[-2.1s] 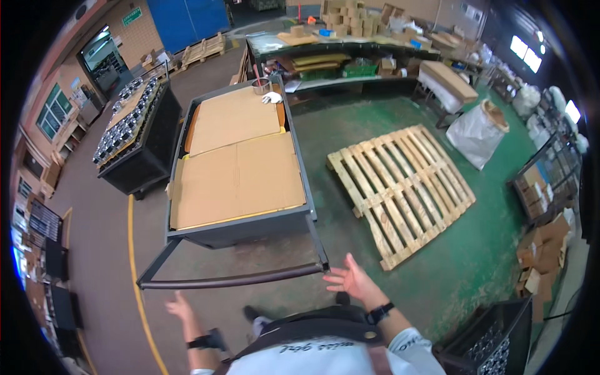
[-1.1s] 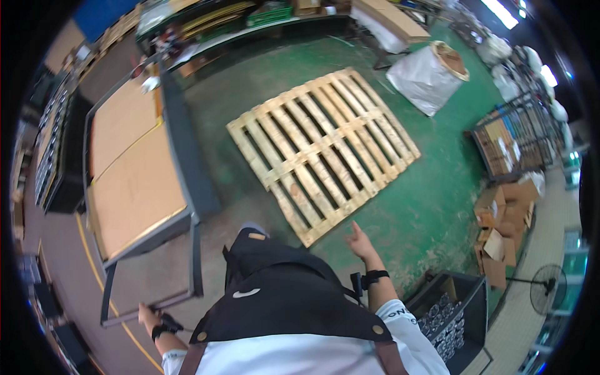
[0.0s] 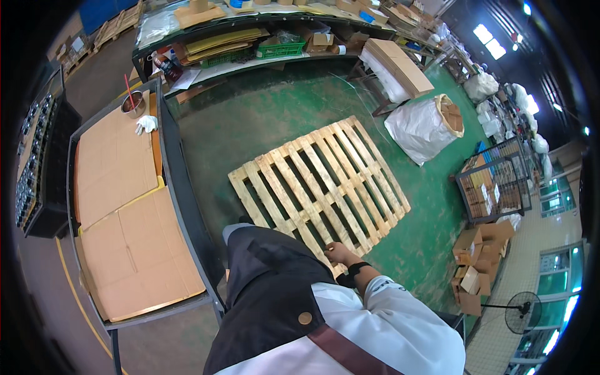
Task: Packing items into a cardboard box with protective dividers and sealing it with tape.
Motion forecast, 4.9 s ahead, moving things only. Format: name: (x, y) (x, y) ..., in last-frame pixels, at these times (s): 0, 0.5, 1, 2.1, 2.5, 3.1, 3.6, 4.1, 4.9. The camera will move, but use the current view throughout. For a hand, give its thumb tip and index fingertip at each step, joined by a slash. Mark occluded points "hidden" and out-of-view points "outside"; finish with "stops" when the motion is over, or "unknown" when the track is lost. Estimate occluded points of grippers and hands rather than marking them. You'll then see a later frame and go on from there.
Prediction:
large cardboard box: (399, 66) (399, 66) (399, 66) (399, 66) (399, 66) (399, 66) (399, 66) (393, 75) (412, 57)
left hand: outside outside (160, 287)/(155, 283) outside (232, 2)/(246, 3) outside outside (364, 50)/(358, 45) (393, 20)/(388, 22)
right hand: (326, 251)/(326, 245) (322, 236)/(324, 231) (322, 145)/(288, 147) (267, 43)/(263, 59) (313, 31)/(315, 38) (339, 84)/(341, 90) (369, 80)/(372, 86) (400, 99)/(402, 105) (462, 81)/(459, 84)

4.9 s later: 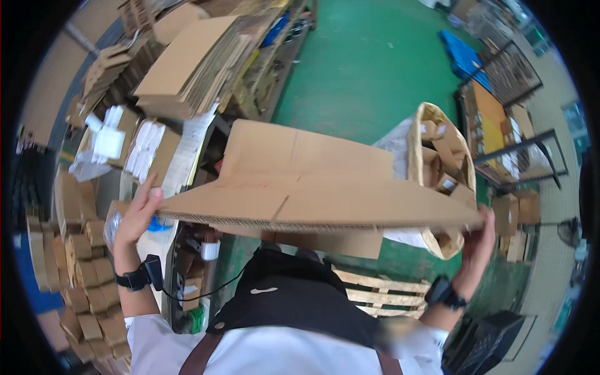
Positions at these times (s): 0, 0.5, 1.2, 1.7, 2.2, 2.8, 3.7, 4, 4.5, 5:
large cardboard box: (314, 206) (308, 185) (335, 139) (291, 191) (314, 139) (295, 197) (283, 199) (286, 193) (288, 190) (202, 201)
left hand: (164, 194)/(170, 190) (175, 160)/(186, 156) (186, 150)/(190, 135) (272, 128)/(238, 132) (276, 156)/(236, 132) (251, 221)/(235, 165) (231, 268)/(233, 250) (235, 178)/(231, 150) (238, 161)/(227, 142) (190, 208)/(177, 194)
right hand: (490, 214)/(479, 207) (447, 176)/(441, 170) (432, 254)/(448, 254) (350, 201)/(359, 186) (450, 202)/(460, 172) (352, 225)/(385, 177) (349, 143)/(345, 115) (338, 209)/(331, 168) (358, 192)/(351, 160) (176, 226)/(169, 211)

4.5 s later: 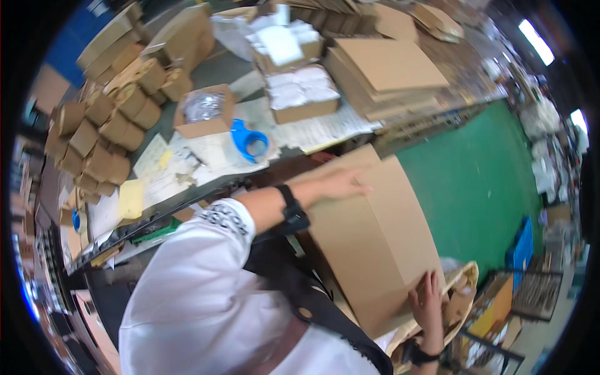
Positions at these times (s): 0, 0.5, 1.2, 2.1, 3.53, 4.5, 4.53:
large cardboard box: (370, 244) (298, 178) (370, 238) (377, 244) (364, 248) (357, 243) (355, 242)
blue tape dispenser: (248, 142) (249, 150) (444, 255) (405, 281) (372, 215) (404, 308) (402, 307)
left hand: (368, 192)/(369, 167) (288, 173)/(289, 150) (370, 201)/(370, 171) (398, 245)/(395, 257) (340, 178)/(339, 172) (362, 160)/(336, 145) (363, 160)/(335, 146)
right hand: (411, 292)/(426, 270) (255, 166)/(261, 149) (441, 292)/(463, 250) (402, 296)/(420, 279) (372, 230)/(399, 207) (397, 313)/(401, 319) (396, 311)/(398, 318)

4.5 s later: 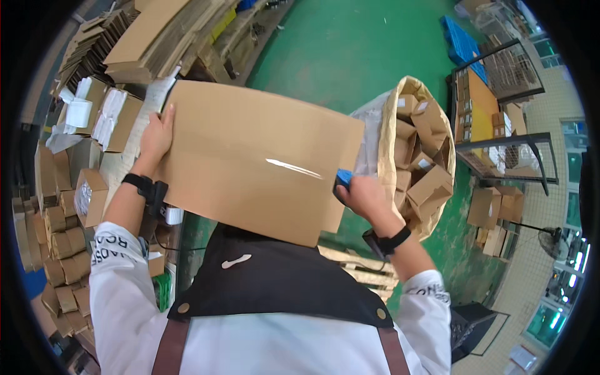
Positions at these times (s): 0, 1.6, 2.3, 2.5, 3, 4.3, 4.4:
large cardboard box: (255, 161) (251, 147) (251, 147) (251, 147) (251, 147) (243, 143) (243, 141)
blue tape dispenser: (345, 179) (110, 190) (109, 196) stops
flat cardboard sheet: (148, 28) (148, 24) (249, 58) (207, 146) (206, 135) hidden hidden
cardboard grid divider: hidden (55, 76) (71, 67) (53, 82) (40, 133) (253, 159) (253, 159)
left hand: (172, 107)/(158, 119) (119, 197)/(114, 198) (71, 73)/(73, 75) (44, 90)/(49, 86) (31, 148)/(32, 132) (169, 189)/(175, 172) (166, 194)/(174, 179)
right hand: (340, 189)/(355, 192) (121, 76)/(124, 46) (215, 24)/(253, 31) (286, 159)/(299, 160) (274, 161)/(329, 137) (268, 168)/(282, 142) (269, 172)/(282, 146)

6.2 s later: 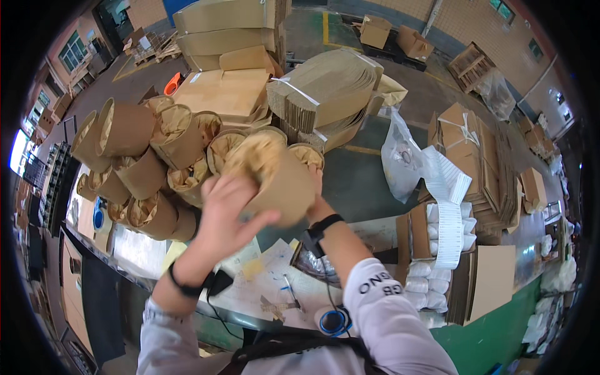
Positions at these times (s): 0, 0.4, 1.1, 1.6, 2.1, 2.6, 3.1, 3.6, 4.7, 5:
brown paper-wrapped cylinder: (272, 178) (215, 294) (410, 368) (385, 354) (374, 353) stops
brown paper-wrapped cylinder: (306, 161) (304, 185) (408, 357) (401, 345) stops
brown paper-wrapped cylinder: (127, 128) (127, 128) (127, 128) (127, 128) (127, 128) (127, 128) (122, 124) outside (393, 365) (393, 365)
brown paper-wrapped cylinder: (90, 141) (90, 141) (90, 141) (90, 141) (90, 141) (87, 151) (90, 150) (72, 164) (365, 374) hidden
left hand: (278, 218)/(258, 200) (213, 307)/(205, 295) outside/(400, 362) (367, 367)/(372, 360) (371, 360)/(380, 343) (98, 159)/(85, 156) (98, 170)/(87, 161) (62, 187)/(67, 158) outside outside
right hand: (289, 173)/(291, 166) (303, 181)/(308, 178) (398, 364)/(404, 362) outside outside (168, 331)/(156, 310) (107, 152)/(111, 139) outside outside outside

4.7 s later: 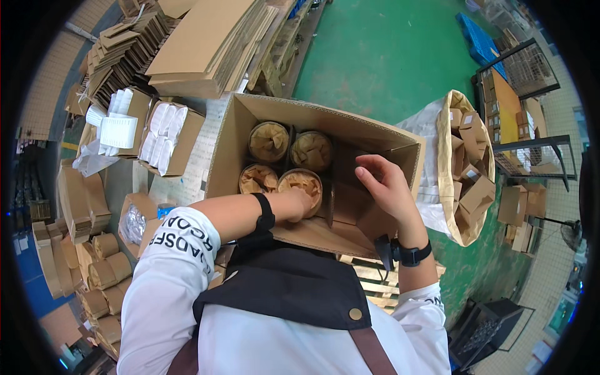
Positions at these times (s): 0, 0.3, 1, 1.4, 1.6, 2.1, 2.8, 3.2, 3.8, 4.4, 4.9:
large cardboard box: (314, 176) (314, 176) (314, 176) (314, 176) (314, 176) (314, 176) (314, 176) (315, 173) (313, 160) stops
blue tape dispenser: (166, 211) (166, 211) (166, 211) (166, 211) (166, 211) (166, 211) (166, 211) (166, 211) (166, 211) (156, 248) (161, 257)
cardboard grid divider: (314, 174) (314, 174) (314, 174) (314, 174) (314, 174) (314, 174) (314, 174) (308, 174) (292, 178) hidden hidden
brown paper-wrapped cylinder: (269, 142) (269, 142) (269, 142) (269, 142) (269, 142) (269, 142) (269, 142) (273, 140) (243, 153) stops
brown paper-wrapped cylinder: (311, 151) (311, 151) (311, 151) (311, 151) (311, 151) (311, 151) (311, 151) (314, 152) (280, 163) stops
brown paper-wrapped cylinder: (300, 191) hidden hidden hidden hidden (296, 190) (296, 190) (300, 196) (290, 201) hidden hidden
brown paper-wrapped cylinder: hidden hidden (92, 308) (91, 298) (92, 289) (357, 153) (359, 165) (364, 166) (361, 168) hidden hidden
brown paper-wrapped cylinder: hidden hidden (108, 327) (109, 323) (117, 326) (83, 298) (340, 201) (349, 208) (347, 207) hidden hidden
left hand: (295, 217)/(299, 205) (287, 224)/(286, 202) (113, 322)/(107, 326) (117, 321)/(112, 323) (120, 328)/(114, 330) (93, 309)/(83, 298) (340, 220)/(345, 206) (255, 141)/(246, 126) (205, 173)/(205, 180) (172, 256)/(166, 252) (162, 176)/(161, 175)
right hand: (359, 169)/(359, 159) (301, 199)/(297, 182) (100, 313)/(94, 309) (96, 305)/(92, 298) (94, 296)/(89, 279) (346, 171)/(356, 161) (465, 225)/(463, 216) (391, 194)/(397, 190) (426, 176)/(428, 170) (164, 161)/(170, 148) (177, 174)/(178, 172)

